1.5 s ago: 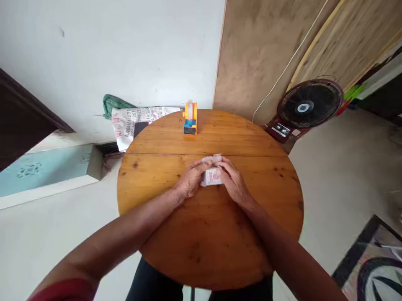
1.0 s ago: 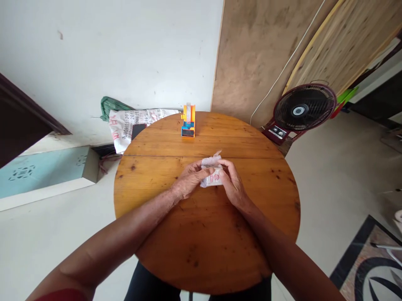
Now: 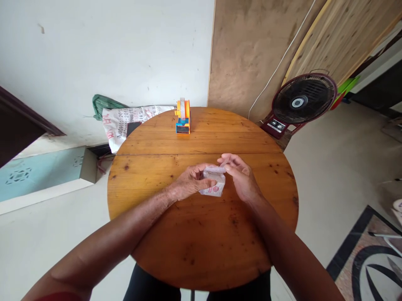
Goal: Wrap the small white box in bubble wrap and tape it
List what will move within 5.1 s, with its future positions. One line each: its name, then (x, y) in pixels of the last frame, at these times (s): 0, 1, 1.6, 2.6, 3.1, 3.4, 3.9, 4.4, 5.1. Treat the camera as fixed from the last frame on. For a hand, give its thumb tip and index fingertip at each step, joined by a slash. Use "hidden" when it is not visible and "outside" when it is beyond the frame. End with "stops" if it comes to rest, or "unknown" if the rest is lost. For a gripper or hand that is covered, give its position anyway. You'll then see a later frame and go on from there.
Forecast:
small white box with red print: (213, 186) (213, 186) (210, 180) (208, 171) (206, 173) (207, 171) (207, 173) (206, 176) (206, 176)
pinkish bubble wrap sheet: (214, 181) (213, 183) (209, 179) (206, 172) (205, 174) (205, 173) (206, 174) (204, 176) (204, 178)
left hand: (218, 184)/(221, 171) (219, 184)/(220, 175) (216, 171)/(215, 170) (207, 161)/(209, 161) (207, 161)/(209, 162) (206, 160)/(207, 162) (210, 163)/(211, 167) (200, 157)/(197, 156) (208, 171)/(202, 171)
right hand: (225, 165)/(224, 158) (226, 169)/(225, 168) (220, 174)/(216, 177) (214, 182)/(216, 157) (212, 182)/(207, 167) (212, 181)/(205, 172) (211, 181)/(213, 159) (218, 187)/(219, 155) (212, 183)/(209, 164)

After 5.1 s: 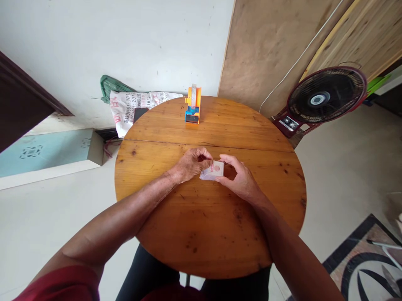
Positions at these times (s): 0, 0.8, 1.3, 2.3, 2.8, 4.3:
left hand: (217, 164)/(211, 163) (221, 169)/(219, 162) (218, 162)/(215, 156) stops

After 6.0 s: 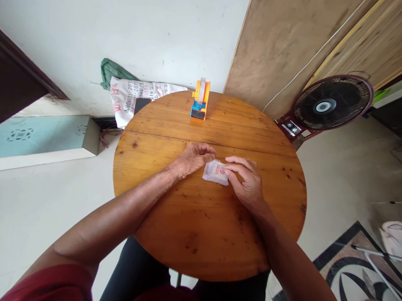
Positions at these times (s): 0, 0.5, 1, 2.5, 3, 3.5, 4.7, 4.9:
small white box with red print: (217, 171) (218, 171) (218, 171) (225, 179) (225, 177) hidden hidden hidden
pinkish bubble wrap sheet: (216, 172) (216, 172) (216, 171) (227, 174) (226, 172) (231, 174) (217, 172) (218, 176)
left hand: (217, 158)/(216, 158) (217, 158)/(216, 157) (216, 156)/(215, 156) (224, 189)/(230, 151) (225, 187)/(227, 151) unknown
right hand: (228, 170)/(224, 170) (229, 170)/(225, 171) (223, 176)/(223, 171) (252, 163)/(250, 161) (238, 170)/(238, 156) (248, 162)/(245, 162) (234, 174)/(232, 158) (230, 181)/(230, 158)

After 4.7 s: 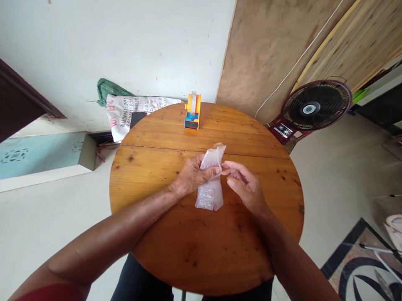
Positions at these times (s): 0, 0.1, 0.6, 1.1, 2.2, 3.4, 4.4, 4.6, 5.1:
small white box with red print: hidden hidden (216, 201) (215, 190) (218, 188) stops
pinkish bubble wrap sheet: (211, 179) (213, 183) (220, 181) (224, 178) (211, 173) (214, 175) (213, 189) (210, 186) (210, 190)
left hand: (224, 170)/(217, 167) (227, 177)/(220, 172) (217, 156)/(210, 170) (223, 174)/(213, 163) (202, 146)/(197, 152) (214, 176)/(208, 188) (213, 244)/(230, 240) (221, 192)/(223, 188) (201, 163)/(202, 162)
right hand: (228, 180)/(224, 165) (224, 187)/(223, 164) (242, 163)/(234, 165) (245, 161)/(233, 163) (236, 163)/(236, 158) (241, 171)/(240, 186) (236, 179)/(233, 177) (237, 179)/(233, 174) (236, 176)/(231, 172)

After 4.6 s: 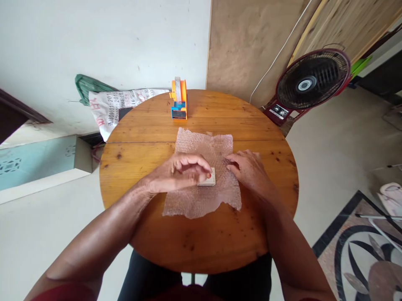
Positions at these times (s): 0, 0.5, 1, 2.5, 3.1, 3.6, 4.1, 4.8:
left hand: (208, 179)/(211, 175) (190, 152)/(192, 151) (186, 150)/(176, 158) (186, 147)/(187, 146) (208, 159)/(215, 148) (208, 156)/(214, 147) (206, 156)/(217, 152) (206, 156)/(215, 150)
right hand: (230, 165)/(226, 161) (228, 162)/(223, 159) (229, 159)/(223, 158) (224, 162)/(224, 153) (223, 161)/(224, 151) (225, 159)/(227, 152) (226, 158)/(224, 152) (219, 166)/(214, 160)

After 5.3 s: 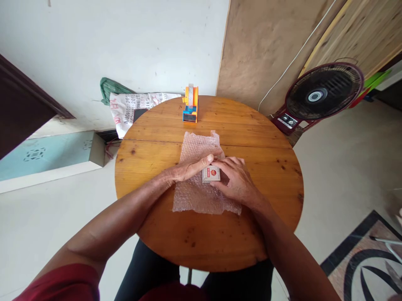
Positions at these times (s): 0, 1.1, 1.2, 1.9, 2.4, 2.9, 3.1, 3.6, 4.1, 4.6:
small white box with red print: (211, 174) (261, 156) stops
left hand: (213, 158)/(222, 154) (217, 186)/(223, 168) (217, 186)/(223, 168) (211, 167)/(208, 149) (210, 166)/(205, 149) (219, 193)/(225, 168) (218, 196)/(224, 168) unknown
right hand: (212, 181)/(210, 165) (197, 165)/(192, 157) (199, 160)/(194, 154) (221, 154)/(226, 143) (226, 151)/(226, 141) (226, 151)/(227, 141) (226, 151)/(226, 142) (225, 152)/(227, 140) (224, 152)/(223, 142) (224, 152)/(223, 143)

